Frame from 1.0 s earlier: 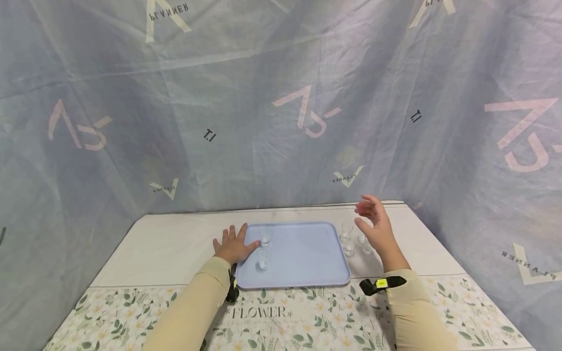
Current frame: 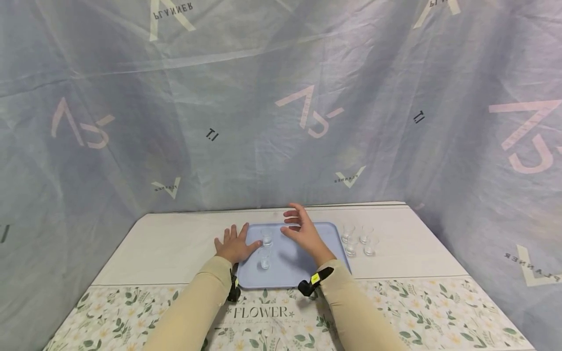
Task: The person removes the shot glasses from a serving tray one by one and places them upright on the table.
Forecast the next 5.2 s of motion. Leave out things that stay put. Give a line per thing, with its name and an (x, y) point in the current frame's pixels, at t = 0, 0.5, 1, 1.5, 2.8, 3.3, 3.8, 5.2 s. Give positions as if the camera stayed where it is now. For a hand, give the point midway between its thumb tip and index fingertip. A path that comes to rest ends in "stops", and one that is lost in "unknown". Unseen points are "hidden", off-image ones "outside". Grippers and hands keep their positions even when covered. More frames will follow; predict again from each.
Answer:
clear shot glass: (267, 237) (267, 237) (267, 237) (268, 237) (308, 240) (324, 246) (337, 251) (356, 258)
right hand: (285, 217) (270, 225) (266, 226) (266, 226) (304, 227) (321, 233) (335, 239) (357, 245)

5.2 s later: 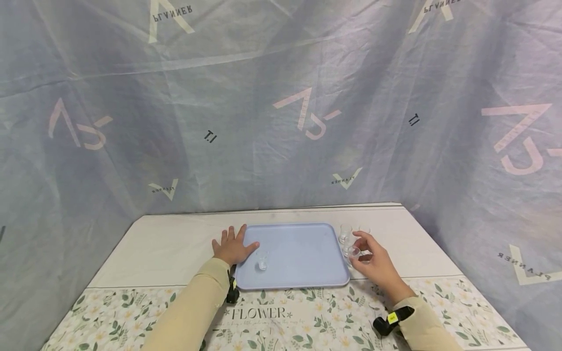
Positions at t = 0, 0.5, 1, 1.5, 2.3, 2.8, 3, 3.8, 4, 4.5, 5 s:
clear shot glass: (262, 260) (262, 260) (262, 260) (262, 260) (262, 260) (262, 260) (262, 260) (262, 261) (263, 261) (278, 255) (307, 251)
right hand: (353, 246) (352, 249) (352, 248) (356, 235) (324, 226) (291, 235) (279, 240) (260, 249) (261, 249) (277, 244) (306, 238)

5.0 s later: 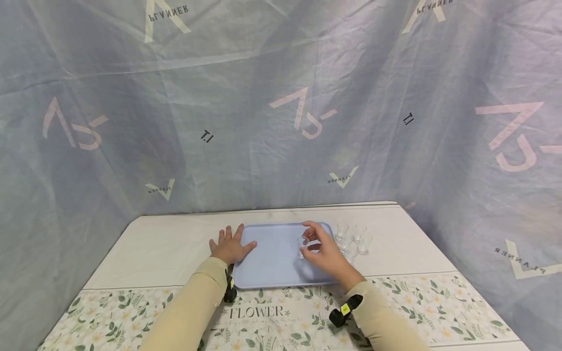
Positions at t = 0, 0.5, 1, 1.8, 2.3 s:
clear shot glass: (303, 249) (334, 242) (362, 241) (370, 254) hidden
right hand: (302, 236) (334, 229) (365, 229) (372, 239) unknown

